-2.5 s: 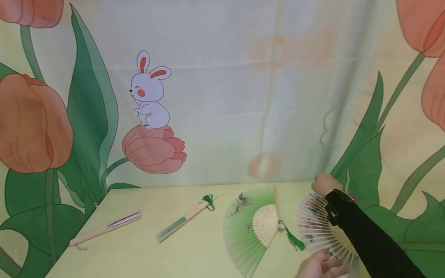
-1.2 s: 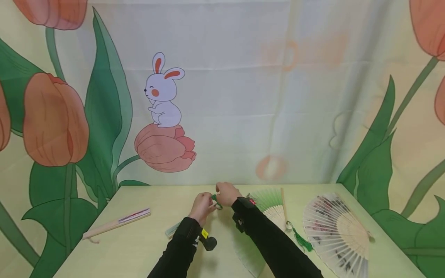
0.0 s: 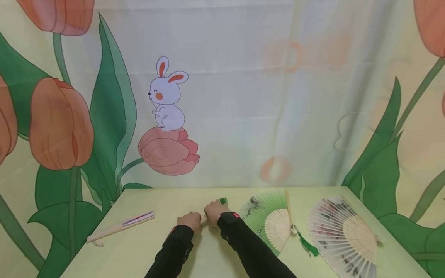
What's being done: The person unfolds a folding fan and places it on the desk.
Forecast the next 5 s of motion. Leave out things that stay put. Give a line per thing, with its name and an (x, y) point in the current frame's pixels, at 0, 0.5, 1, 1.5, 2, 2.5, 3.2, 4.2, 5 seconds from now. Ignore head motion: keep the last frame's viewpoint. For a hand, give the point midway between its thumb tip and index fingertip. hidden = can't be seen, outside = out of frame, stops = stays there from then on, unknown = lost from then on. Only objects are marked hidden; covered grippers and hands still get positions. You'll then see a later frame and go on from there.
pale green folding fan with green tassel: (203, 219) (202, 219) (206, 216) (218, 204) (238, 176) (242, 175) (241, 188) (249, 195) (248, 194)
right hand: (210, 215) (210, 216) (210, 217) (223, 211) (239, 191) (242, 187) (239, 190) (249, 190) (249, 190)

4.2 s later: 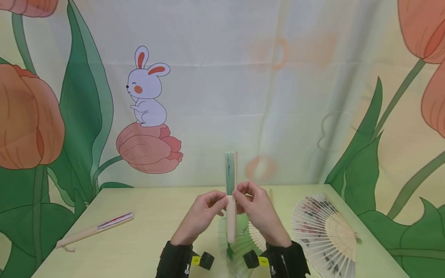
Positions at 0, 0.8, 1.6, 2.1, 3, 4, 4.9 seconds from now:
pale green folding fan with green tassel: (231, 196) (231, 196) (231, 196) (232, 195) (230, 184) (231, 178) (232, 170)
left hand: (230, 197) (229, 196) (229, 196) (229, 196) (220, 194) (216, 194) (213, 192)
right hand: (233, 190) (233, 190) (234, 192) (235, 192) (241, 188) (250, 183) (257, 178)

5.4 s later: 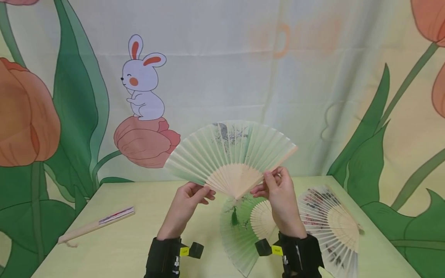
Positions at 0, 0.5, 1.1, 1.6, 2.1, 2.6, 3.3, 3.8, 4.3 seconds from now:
pale green folding fan with green tassel: (234, 158) (233, 152) (232, 149) (234, 145) (240, 147) (239, 159) (206, 184) (195, 202) (187, 215)
left hand: (212, 186) (209, 184) (205, 182) (206, 181) (213, 182) (194, 186) (171, 226) (172, 251) (173, 261)
right hand: (265, 171) (269, 168) (270, 166) (272, 165) (277, 169) (272, 170) (240, 173) (228, 184) (218, 192)

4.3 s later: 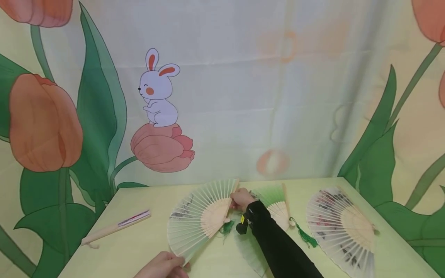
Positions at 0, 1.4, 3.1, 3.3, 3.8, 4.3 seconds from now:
pale green folding fan with green tassel: (204, 215) (198, 225) (193, 222) stops
white folding fan with red blossoms: (117, 227) (117, 227) (138, 217) (154, 214) (199, 206) (226, 192)
left hand: (189, 261) (163, 236) (144, 219) (159, 213) (207, 197) (226, 184)
right hand: (230, 195) (214, 194) (183, 233) (184, 234) (197, 216) (221, 199)

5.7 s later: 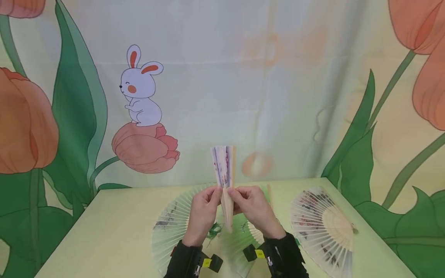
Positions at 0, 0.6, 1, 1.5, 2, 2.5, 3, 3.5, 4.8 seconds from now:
white folding fan with red blossoms: (225, 188) (223, 184) (225, 181) (224, 179) (224, 180) (224, 176) (225, 172) (227, 171) (231, 159)
left hand: (224, 186) (220, 184) (220, 184) (213, 183) (211, 183) (206, 180) (203, 181) (205, 182) (202, 186)
right hand: (224, 192) (224, 187) (232, 187) (238, 186) (242, 186) (243, 184) (246, 183) (249, 180) (259, 175)

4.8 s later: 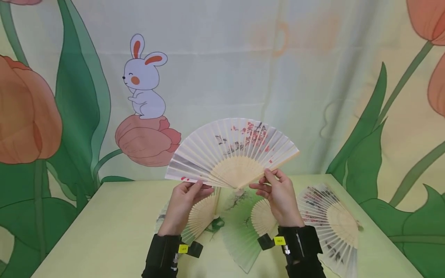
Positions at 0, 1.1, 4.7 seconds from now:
white folding fan with red blossoms: (235, 154) (234, 151) (124, 223)

